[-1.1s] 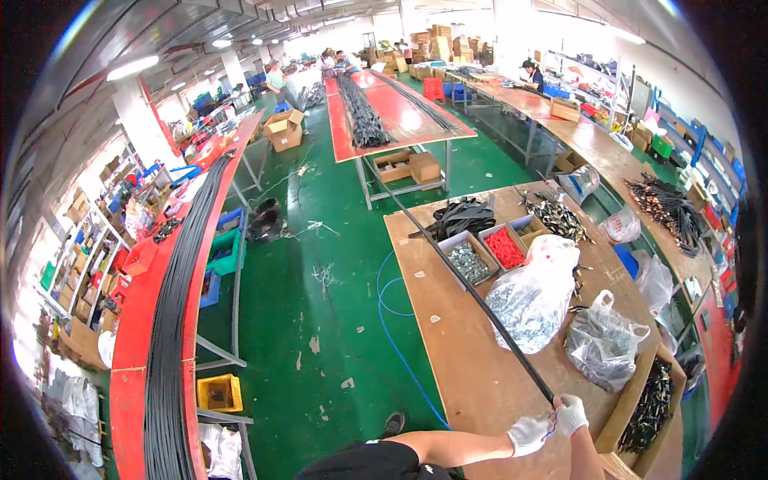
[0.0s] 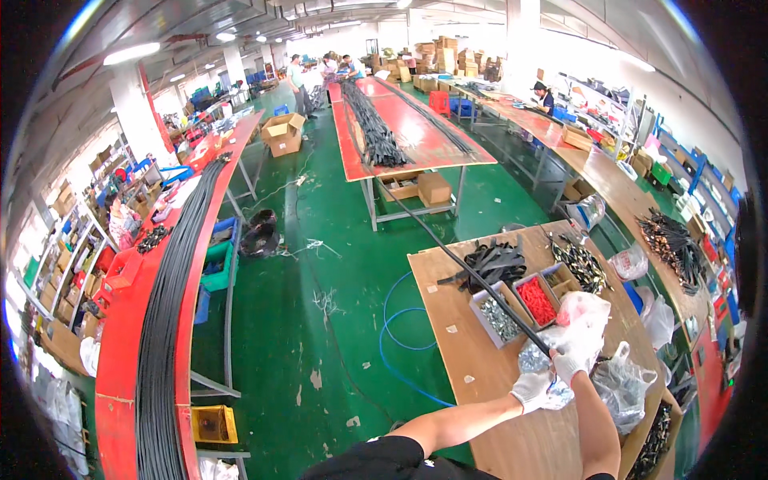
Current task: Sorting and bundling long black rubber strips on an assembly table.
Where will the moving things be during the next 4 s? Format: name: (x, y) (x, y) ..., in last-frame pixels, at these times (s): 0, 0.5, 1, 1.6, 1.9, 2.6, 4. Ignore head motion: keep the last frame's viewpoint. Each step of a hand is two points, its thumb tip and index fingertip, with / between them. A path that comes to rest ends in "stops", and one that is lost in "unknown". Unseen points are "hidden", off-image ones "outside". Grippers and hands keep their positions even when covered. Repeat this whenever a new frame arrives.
long black rubber strip: (454, 256) (427, 251) (431, 252) (417, 254) (413, 250) (374, 180) (393, 199)
blue air blow gun with hose: (548, 385) (513, 408) (498, 409) (381, 360) (325, 339) (284, 210) (334, 130)
left hand: (549, 386)/(554, 371) (508, 407)/(520, 388) (490, 415)/(497, 402) (382, 368)/(379, 349) (330, 343)/(326, 330) (290, 214)/(284, 201) (288, 168)/(285, 174)
right hand: (552, 352)/(551, 361) (515, 379)/(512, 386) (507, 380)/(504, 387) (484, 406)/(490, 408) (486, 393)/(499, 390) (402, 270)/(413, 257) (326, 133)/(330, 135)

